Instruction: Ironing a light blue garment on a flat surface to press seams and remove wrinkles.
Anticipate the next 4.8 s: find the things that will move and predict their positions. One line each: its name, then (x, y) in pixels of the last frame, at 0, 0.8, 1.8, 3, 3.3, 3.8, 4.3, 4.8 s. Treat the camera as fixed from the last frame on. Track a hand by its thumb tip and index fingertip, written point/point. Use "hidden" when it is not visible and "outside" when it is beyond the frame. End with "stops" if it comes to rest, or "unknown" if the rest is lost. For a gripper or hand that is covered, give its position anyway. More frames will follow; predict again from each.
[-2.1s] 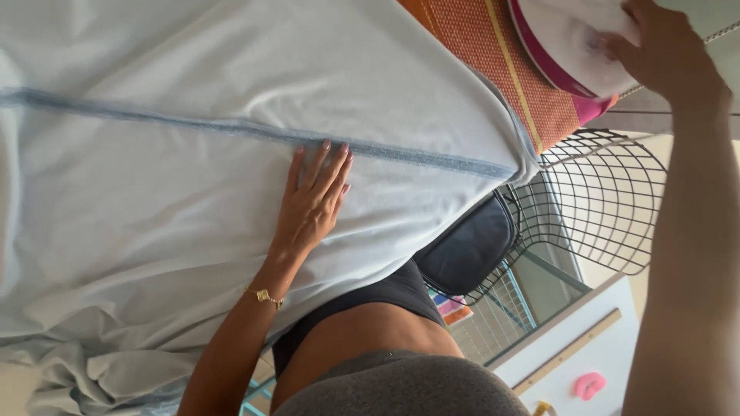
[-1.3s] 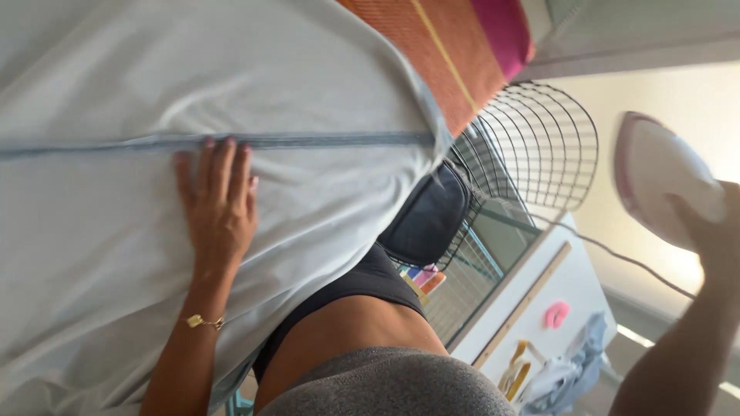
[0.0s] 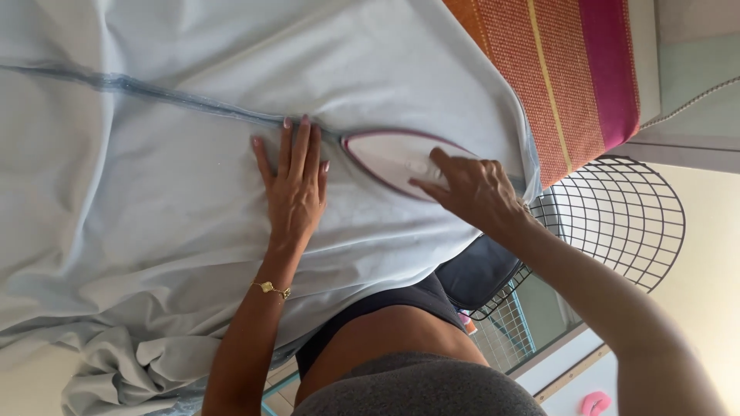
white and purple clothes iron: (416, 165) (388, 158) (338, 135) (305, 129) (304, 118) (300, 115) (299, 115) (347, 132)
left hand: (326, 158)/(316, 127) (300, 149)/(280, 115) (238, 138)/(217, 102) (222, 132)/(196, 92) stops
right hand: (416, 182)/(435, 155) (391, 173)/(411, 144) (339, 150)/(358, 118) (300, 136)/(328, 99) (302, 130)/(332, 99) (298, 131)/(327, 95) (298, 129)/(326, 94) (345, 141)/(375, 115)

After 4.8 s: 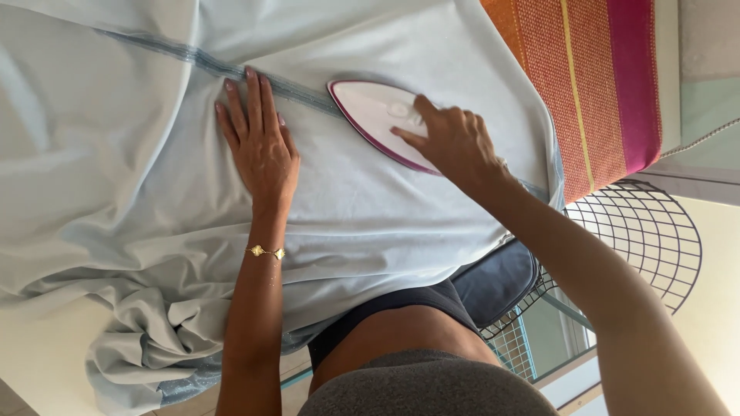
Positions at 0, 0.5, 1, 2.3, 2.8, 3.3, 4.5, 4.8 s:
white and purple clothes iron: (393, 126) (448, 155) (464, 169) (438, 163) (386, 141) (355, 124) (343, 116) (348, 109)
left hand: (276, 115)/(262, 77) (353, 144)/(354, 110) (352, 143)/(353, 110) (344, 144)/(340, 109) (285, 120)/(272, 85) (269, 117)/(249, 79) (255, 118)/(241, 79) (256, 119)/(243, 79)
right hand: (389, 135)/(421, 112) (450, 171)/(473, 152) (466, 182)/(491, 168) (439, 177)/(455, 150) (385, 152)/(401, 119) (350, 133)/(366, 98) (338, 123)/(368, 96) (340, 120)/(372, 97)

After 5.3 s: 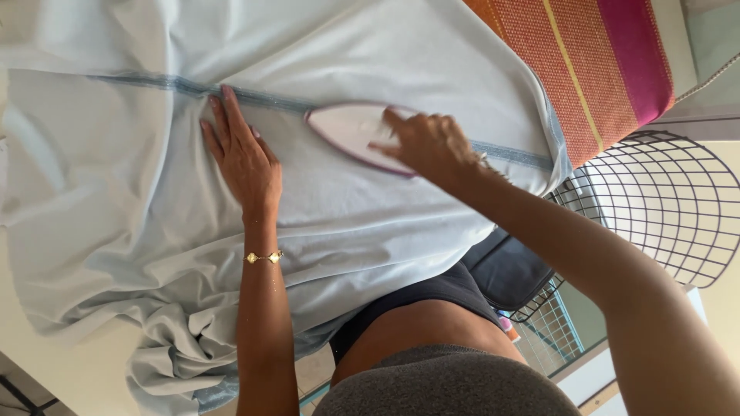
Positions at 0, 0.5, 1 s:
white and purple clothes iron: (376, 138) (458, 139) (480, 174)
left hand: (250, 129)/(228, 95) (274, 134)/(263, 96) (386, 156)/(384, 120)
right hand: (374, 145)/(388, 110) (455, 153)/(479, 130) (479, 183)/(503, 173)

